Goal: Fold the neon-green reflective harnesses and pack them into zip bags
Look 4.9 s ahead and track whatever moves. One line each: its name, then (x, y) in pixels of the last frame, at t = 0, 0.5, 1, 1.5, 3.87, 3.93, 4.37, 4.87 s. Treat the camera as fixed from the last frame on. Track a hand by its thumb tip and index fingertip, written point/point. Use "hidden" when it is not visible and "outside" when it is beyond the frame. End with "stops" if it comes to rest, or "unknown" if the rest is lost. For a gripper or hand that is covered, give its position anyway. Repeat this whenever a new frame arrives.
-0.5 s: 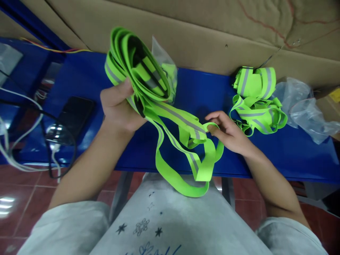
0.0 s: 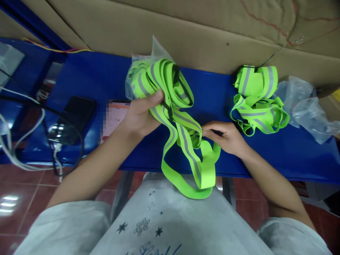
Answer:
neon-green reflective harness: (176, 117) (183, 124) (174, 115) (170, 112) (137, 161) (148, 157) (192, 138) (198, 136)
left hand: (165, 90)/(166, 92) (175, 101)/(175, 97) (162, 90)/(162, 88) (158, 87)/(164, 88) unknown
right hand: (203, 133)/(199, 133) (205, 157)/(196, 125) (206, 135)/(199, 123) (211, 123)/(204, 122) (211, 129)/(205, 125) (211, 130)/(205, 124) (202, 151)/(200, 118) (198, 145)/(197, 125)

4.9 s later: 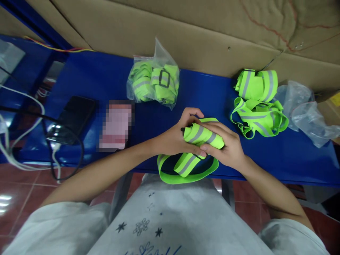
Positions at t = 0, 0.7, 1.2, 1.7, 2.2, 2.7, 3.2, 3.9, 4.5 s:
neon-green reflective harness: (199, 139) (221, 144) (217, 147) (208, 148) (205, 148) (202, 146) (221, 138) (220, 137) (227, 125)
left hand: (207, 158)/(201, 120) (209, 174)/(213, 155) (213, 176)/(212, 162) unknown
right hand: (199, 147)/(198, 127) (236, 127)/(232, 126) (225, 134)/(227, 126) (215, 127)/(210, 128) (218, 132)/(210, 126) (199, 144)/(198, 123) (232, 127)/(231, 124) (244, 110)/(234, 112) (250, 106)/(244, 103)

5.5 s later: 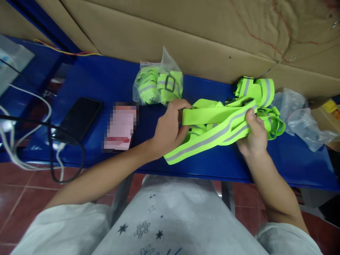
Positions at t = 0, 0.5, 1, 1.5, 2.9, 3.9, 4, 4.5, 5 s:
neon-green reflective harness: (222, 125) (239, 131) (231, 127) (234, 120) (246, 117) (240, 116) (239, 115) (245, 117) (246, 115)
left hand: (186, 123)/(189, 108) (204, 141)/(208, 122) (207, 122)/(196, 122) (197, 119)/(195, 129) (190, 127)/(200, 112) (192, 128)/(199, 129) (194, 133)/(199, 135) (196, 142)/(197, 135) (188, 131)/(195, 127)
right hand: (249, 108)/(241, 106) (269, 112)/(255, 110) (254, 110)/(249, 108) (274, 99)/(262, 95) (288, 97)/(275, 95) (273, 97)/(263, 89) (270, 97)/(261, 92) (287, 94)/(270, 92) (295, 93)/(280, 92)

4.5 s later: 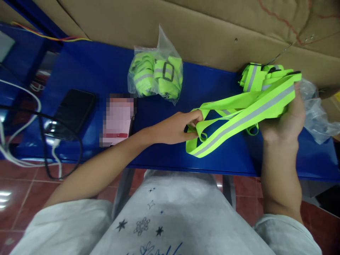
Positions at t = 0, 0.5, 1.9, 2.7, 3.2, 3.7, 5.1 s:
neon-green reflective harness: (252, 108) (253, 106) (252, 104) (268, 107) (270, 104) (270, 106) (246, 111)
left hand: (197, 136)/(199, 128) (189, 124)/(197, 120) (183, 109)/(185, 110) (197, 117)/(200, 114) (193, 122)/(190, 119) (189, 93)/(178, 97) (209, 145)/(216, 131)
right hand: (302, 80)/(282, 79) (312, 79)/(295, 79) (312, 80)/(291, 78) outside/(308, 74) (306, 99)/(297, 95) (278, 118)/(291, 100) (250, 116)/(261, 103)

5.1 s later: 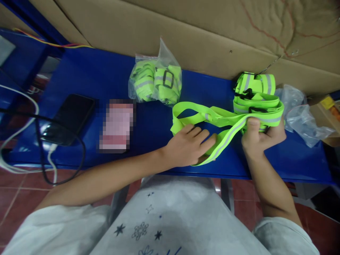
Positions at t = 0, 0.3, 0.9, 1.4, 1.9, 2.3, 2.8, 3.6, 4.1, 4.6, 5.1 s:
neon-green reflective harness: (242, 117) (255, 112) (275, 106) (274, 108) (252, 109) (208, 131) (208, 127) (208, 129) (207, 119) (204, 119) (202, 120)
left hand: (207, 149)/(214, 136) (193, 128)/(202, 124) (179, 108)/(188, 104) (188, 97)/(186, 97) (199, 128)/(201, 98) (200, 135)/(213, 117) (209, 149)/(211, 132) (201, 146)/(198, 133) (195, 128)/(206, 113) (199, 134)/(211, 126) (202, 139)/(199, 132)
right hand: (246, 122)/(255, 110) (269, 115)/(269, 109) (315, 109)/(307, 98) (316, 106)/(302, 99) (286, 99)/(269, 99) (211, 141)/(216, 122) (203, 142)/(200, 139) (216, 146)/(218, 113) (220, 129)/(215, 125) (210, 134)/(210, 118) (207, 140)/(203, 127)

